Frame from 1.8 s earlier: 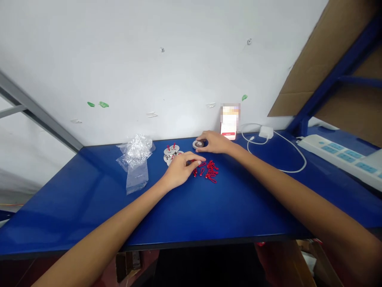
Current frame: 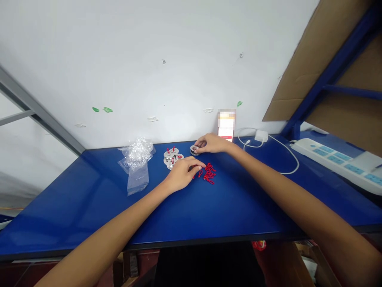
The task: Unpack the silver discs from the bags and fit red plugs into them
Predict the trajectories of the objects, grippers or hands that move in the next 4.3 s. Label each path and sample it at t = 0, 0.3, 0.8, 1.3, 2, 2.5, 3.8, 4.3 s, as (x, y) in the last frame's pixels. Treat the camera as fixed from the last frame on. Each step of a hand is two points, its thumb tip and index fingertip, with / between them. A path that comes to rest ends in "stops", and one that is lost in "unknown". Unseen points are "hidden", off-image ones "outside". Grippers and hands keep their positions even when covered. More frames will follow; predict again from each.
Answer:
silver disc: (195, 148) (196, 135) (208, 141) (197, 149) (192, 151) (191, 153) (193, 152) (194, 156)
left hand: (202, 166)/(207, 167) (197, 157)/(198, 153) (193, 151)/(194, 149) (192, 152)/(194, 150) (189, 152)/(191, 152) (190, 153)/(192, 152) (193, 153)/(193, 153) (195, 155)/(193, 156)
right hand: (196, 153)/(194, 149) (195, 138)/(192, 135) (206, 143)/(202, 139) (196, 148)/(195, 148) (194, 152)/(188, 146) (192, 155)/(187, 148) (192, 156)/(188, 149) (192, 159)/(191, 152)

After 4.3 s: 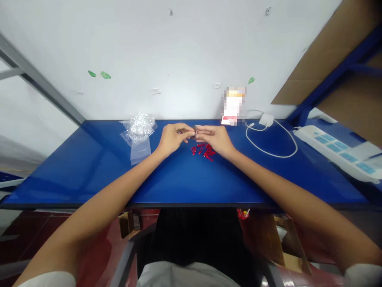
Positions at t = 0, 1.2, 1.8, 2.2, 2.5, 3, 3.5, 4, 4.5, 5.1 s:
silver disc: (196, 132) (197, 130) (192, 135) (191, 135) (189, 135) (189, 133) (169, 133) (172, 133) hidden hidden
red plug: (194, 132) (200, 133) (198, 135) (199, 132) (198, 133) (193, 131) (171, 124) (174, 125) hidden hidden
left hand: (198, 132)/(195, 133) (203, 136)/(202, 124) (196, 141)/(198, 136) (198, 140)/(199, 138) (195, 138)/(198, 138) (191, 132)/(193, 134) (172, 124)/(172, 125) (174, 123)/(175, 122) (175, 122)/(178, 121) (180, 126)/(183, 125)
right hand: (194, 135)/(194, 129) (202, 133)/(201, 132) (201, 138)/(199, 137) (205, 131)/(203, 130) (201, 133)/(201, 132) (199, 136)/(197, 132) (200, 135)/(196, 125) (201, 133)/(195, 130) (202, 132)/(195, 131) (202, 130)/(198, 130)

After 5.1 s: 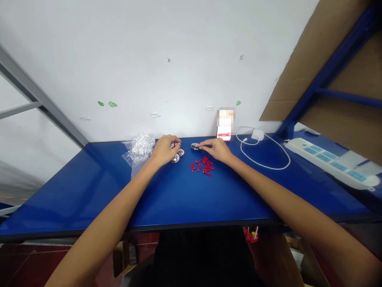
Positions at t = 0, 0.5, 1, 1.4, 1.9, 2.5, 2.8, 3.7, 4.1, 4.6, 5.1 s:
silver disc: (195, 146) (195, 146) (190, 147) (185, 145) (187, 145) (187, 146) (189, 147) (191, 149) stops
red plug: hidden hidden hidden hidden hidden hidden (196, 158) (196, 148) stops
left hand: (178, 144)/(181, 144) (181, 146)/(184, 146) (192, 143)/(193, 151) (190, 144)/(189, 146) (190, 144)/(190, 146) (190, 146)/(190, 147) (191, 147)/(190, 148) (192, 149)/(193, 149) (194, 152)/(195, 150) (195, 154)/(195, 149) (194, 154)/(194, 146)
right hand: (200, 147)/(195, 147) (203, 143)/(196, 140) (196, 152)/(190, 151) (200, 162)/(197, 162) (200, 158)/(199, 158) (194, 162)/(194, 160) (197, 159)/(196, 160) (196, 150)/(196, 150) (195, 152)/(194, 151) (197, 153)/(195, 151) (197, 151)/(197, 155)

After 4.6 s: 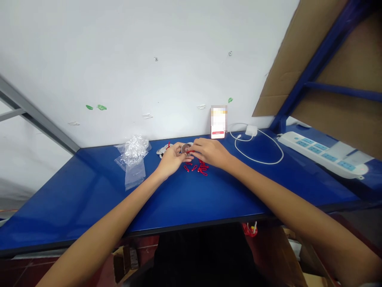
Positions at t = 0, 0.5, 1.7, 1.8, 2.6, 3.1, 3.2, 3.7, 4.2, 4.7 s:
left hand: (189, 154)/(189, 149) (189, 154)/(188, 146) (189, 153)/(193, 151) (189, 153)/(193, 152) (188, 151)/(190, 140) (189, 153)/(192, 142) (189, 153)/(193, 142) (185, 154)/(195, 145) (190, 152)/(196, 148) (191, 153)/(194, 148)
right hand: (192, 153)/(190, 151) (191, 151)/(191, 155) (191, 153)/(192, 156) (192, 153)/(195, 159) (192, 151)/(192, 156) (194, 151)/(193, 157) (194, 152)/(194, 157) (194, 151)/(196, 158) (195, 154)/(196, 159) (193, 153)/(193, 158)

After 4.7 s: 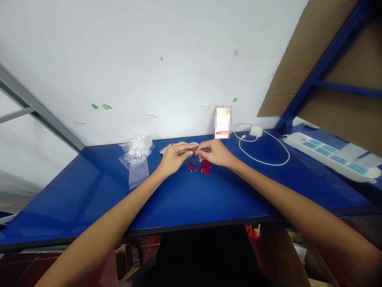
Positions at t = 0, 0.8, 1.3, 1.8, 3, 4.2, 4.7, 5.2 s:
silver disc: (194, 151) (194, 147) (195, 147) (194, 149) (192, 147) (170, 139) (170, 150) hidden
red plug: hidden hidden hidden (191, 147) (189, 148) (168, 141) hidden hidden
left hand: (195, 153)/(198, 147) (196, 150)/(197, 145) (195, 149)/(197, 144) (192, 150)/(194, 145) (193, 149)/(191, 153) (170, 138)/(167, 145) (171, 143)/(166, 149) (175, 140)/(174, 146)
right hand: (197, 153)/(196, 158) (198, 149)/(197, 151) (198, 149)/(195, 151) (196, 150)/(195, 153) (192, 155)/(190, 142) (195, 153)/(190, 142) (197, 151)/(194, 149) (198, 146)/(194, 146)

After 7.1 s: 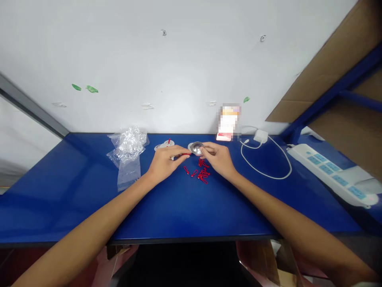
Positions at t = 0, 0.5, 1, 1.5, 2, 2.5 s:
silver disc: (197, 148) (192, 152) (191, 152) (192, 155) (191, 155) (192, 157)
right hand: (200, 150)/(197, 148) (195, 153)/(189, 149) (192, 155)/(188, 150) (192, 155)/(189, 152) stops

